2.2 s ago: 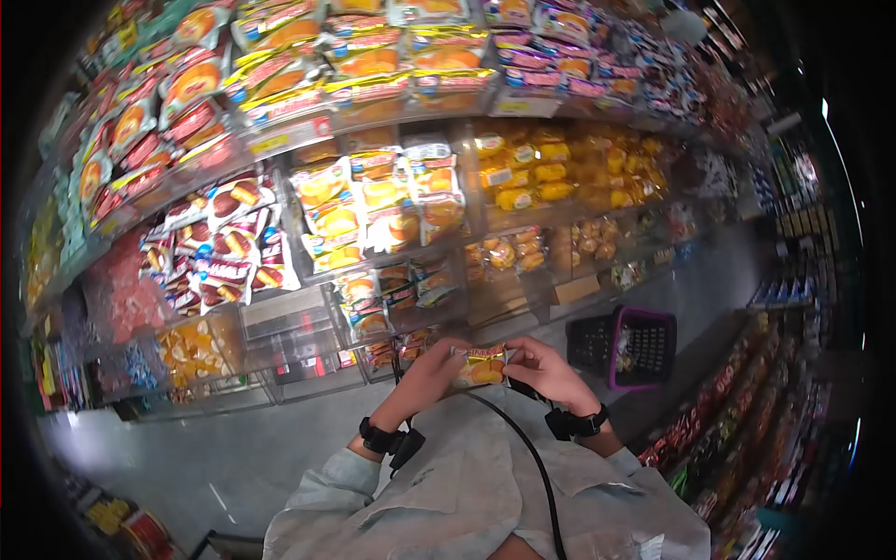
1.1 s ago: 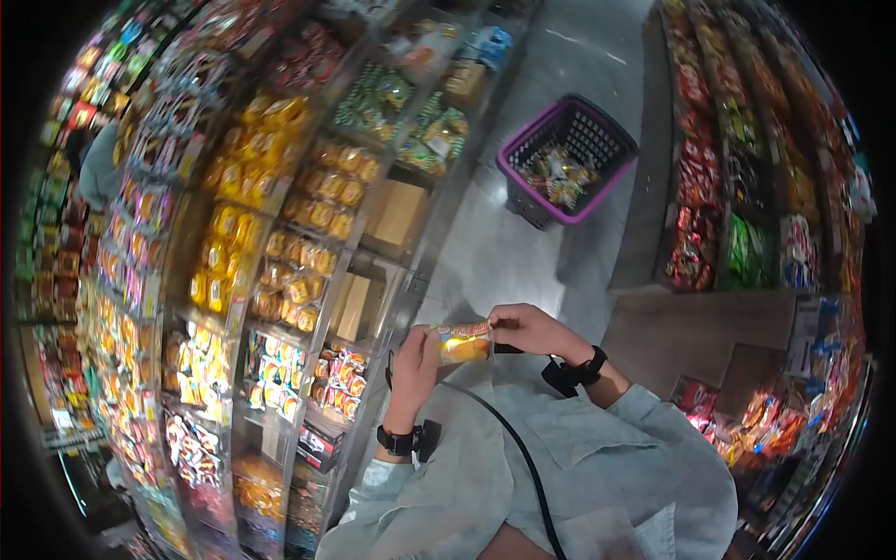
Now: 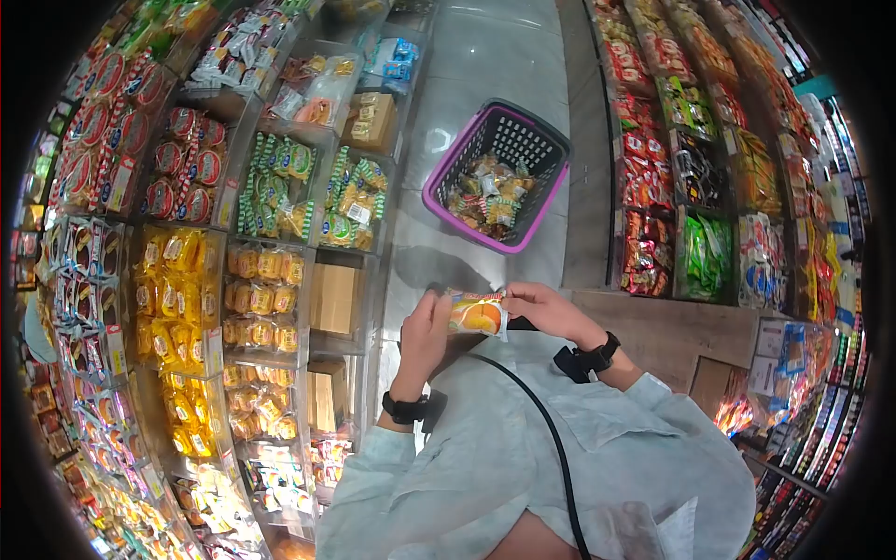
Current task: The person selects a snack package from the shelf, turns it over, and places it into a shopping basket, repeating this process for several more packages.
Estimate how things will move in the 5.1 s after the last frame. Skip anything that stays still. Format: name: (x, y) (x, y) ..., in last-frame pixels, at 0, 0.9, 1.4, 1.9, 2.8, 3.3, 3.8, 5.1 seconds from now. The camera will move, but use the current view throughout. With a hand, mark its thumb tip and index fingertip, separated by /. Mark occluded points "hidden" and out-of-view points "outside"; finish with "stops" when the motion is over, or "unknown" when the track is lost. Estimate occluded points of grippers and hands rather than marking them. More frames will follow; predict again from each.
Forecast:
left hand: (446, 297)/(443, 309) (545, 242)/(535, 236) (529, 299)/(517, 292) (489, 415)/(478, 403) (469, 514)/(466, 507) (390, 544)/(388, 539) (289, 547)/(287, 540) (280, 554)/(269, 547)
right hand: (503, 301)/(500, 311) (596, 209)/(584, 212) (567, 234)/(557, 236) (524, 340)/(514, 337) (452, 493)/(449, 491) (351, 522)/(351, 519) (259, 532)/(257, 527) (285, 552)/(281, 542)

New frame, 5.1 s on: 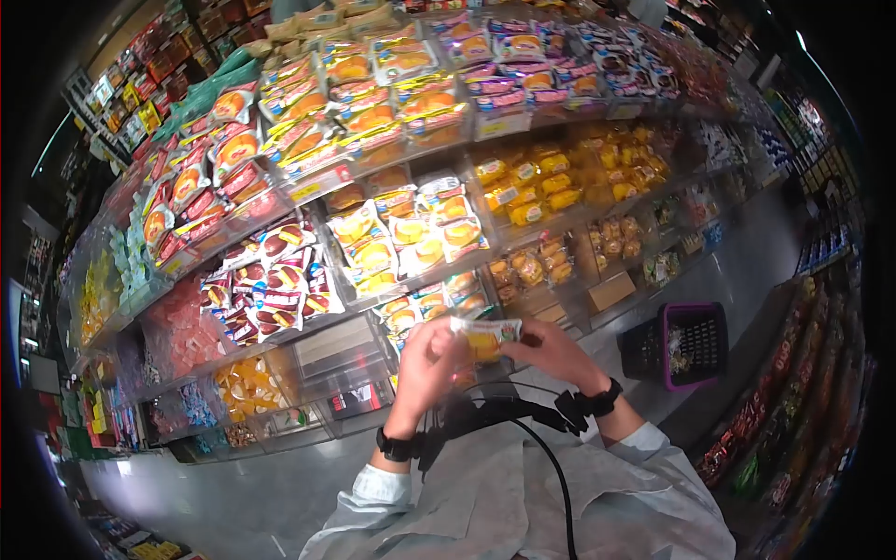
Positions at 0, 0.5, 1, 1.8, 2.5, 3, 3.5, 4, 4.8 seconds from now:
cake snack packet with green trim: (484, 339) (611, 414) (683, 415) (734, 340) hidden hidden hidden hidden hidden
left hand: (454, 343)/(452, 324) (606, 394)/(602, 395) (682, 392)/(675, 390) (725, 332)/(723, 326) (761, 332)/(757, 325) (757, 334)/(752, 329) (739, 338)/(735, 335) (717, 333)/(712, 328) (715, 408)/(707, 407)
right hand: (505, 349)/(500, 336) (619, 419)/(613, 421) (691, 423)/(683, 430) (742, 351)/(738, 357) (769, 350)/(766, 349) (765, 339)/(762, 337) (743, 348)/(739, 343) (739, 348)/(734, 345) (725, 397)/(720, 394)

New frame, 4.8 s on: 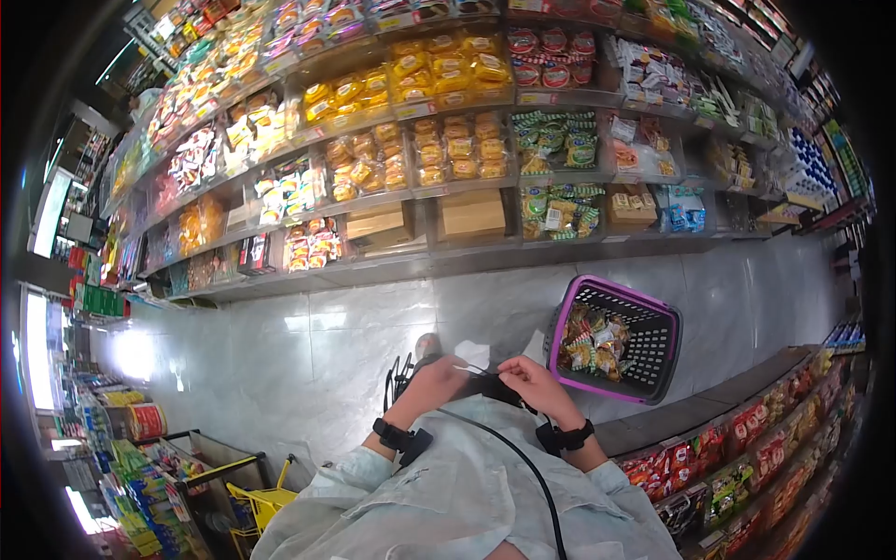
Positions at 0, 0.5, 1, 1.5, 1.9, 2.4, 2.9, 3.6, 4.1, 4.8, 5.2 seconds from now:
yellow cake snack packet: hidden hidden hidden (238, 159) (238, 159) (238, 159) (238, 152) (236, 199) (250, 229) (247, 250) (255, 275)
left hand: (464, 375)/(462, 369) (373, 391)/(375, 383) (281, 394)/(284, 393) (251, 342)/(254, 345) (250, 284)/(252, 286) (229, 214)/(232, 209) (217, 162)/(219, 154) (207, 190)/(214, 183) (227, 210)/(238, 221) (228, 248)/(237, 254) (232, 266)/(242, 270)
right hand: (504, 378)/(502, 370) (410, 383)/(409, 378) (309, 381)/(313, 375) (281, 307)/(284, 306) (277, 238)/(280, 240) (264, 203)/(266, 202) (227, 165)/(234, 151) (221, 194)/(228, 185) (243, 214)/(250, 215) (227, 227)/(233, 229) (239, 260)/(246, 261)

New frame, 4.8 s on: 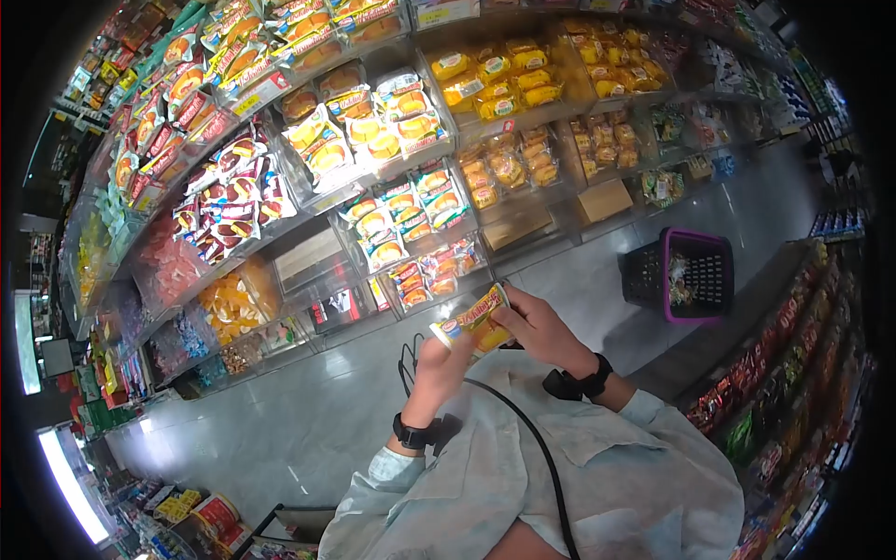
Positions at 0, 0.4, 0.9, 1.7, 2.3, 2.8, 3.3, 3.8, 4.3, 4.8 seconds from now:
yellow cake snack packet: (476, 323) (512, 352) (645, 381) (732, 361) (762, 296) hidden hidden hidden hidden hidden
left hand: (467, 335)/(472, 336) (505, 360)/(507, 356) (662, 387)/(649, 388) (752, 356)/(740, 358) (769, 296)/(762, 297) (779, 298)/(772, 297) (770, 309)/(764, 306) (717, 363)/(711, 357) (619, 451)/(613, 447) (580, 454)/(573, 451)
right hand: (495, 308)/(486, 306) (545, 349)/(530, 344) (686, 389)/(670, 392) (756, 370)/(746, 367) (779, 320)/(776, 314) (782, 307)/(780, 303) (776, 299)/(773, 296) (731, 345)/(728, 345) (671, 407)/(664, 401) (629, 406)/(615, 404)

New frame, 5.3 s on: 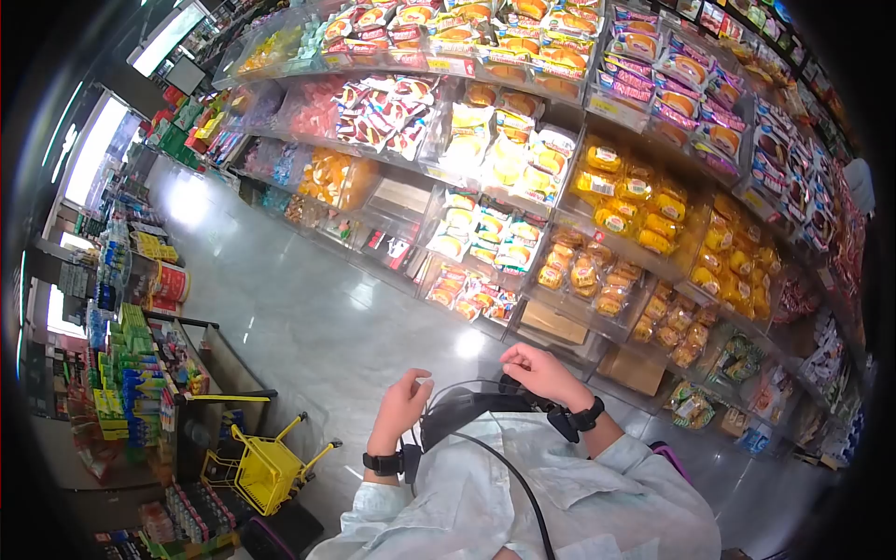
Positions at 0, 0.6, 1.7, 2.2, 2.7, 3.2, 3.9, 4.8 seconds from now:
maroon and white chocolate pie packet: hidden hidden (377, 217) (449, 330) (526, 494) (592, 536) outside hidden
left hand: (430, 385)/(427, 378) (384, 236)/(387, 232) (369, 217)/(376, 211) (440, 328)/(459, 321) (523, 492)/(531, 479) (593, 537)/(596, 527) outside/(662, 557) outside
right hand: (508, 370)/(506, 363) (424, 248)/(424, 241) (371, 220)/(389, 207) (441, 342)/(453, 329) (519, 512)/(533, 489) (585, 545)/(589, 532) outside outside

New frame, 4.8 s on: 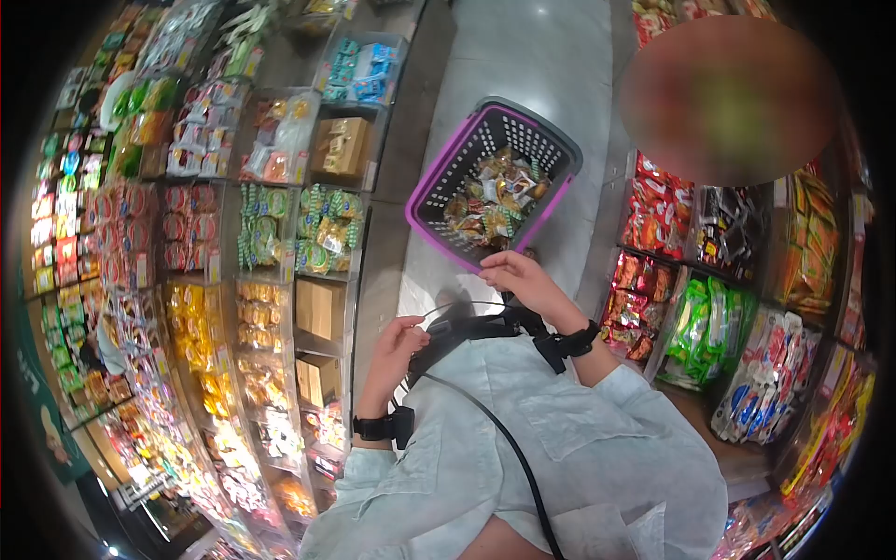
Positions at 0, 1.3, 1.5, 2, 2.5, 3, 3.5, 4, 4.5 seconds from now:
white and yellow cake snack packet: (235, 437) (235, 437) (235, 437) (235, 437) (235, 437) (235, 437) (235, 435) (252, 465) (266, 455)
left hand: (417, 332)/(422, 322) (375, 484)/(375, 477) (365, 483)/(366, 475) (299, 467)/(301, 461) (258, 461)/(259, 457) (232, 449)/(223, 446) (237, 438)/(231, 438) (246, 468)/(246, 471) (263, 466)/(270, 467)
right hand: (489, 273)/(482, 265) (347, 469)/(349, 465) (331, 472)/(335, 470) (267, 422)/(271, 423) (254, 414)/(258, 415) (263, 444)/(265, 444) (243, 452)/(241, 449) (252, 460)/(252, 455) (261, 449)/(266, 449)

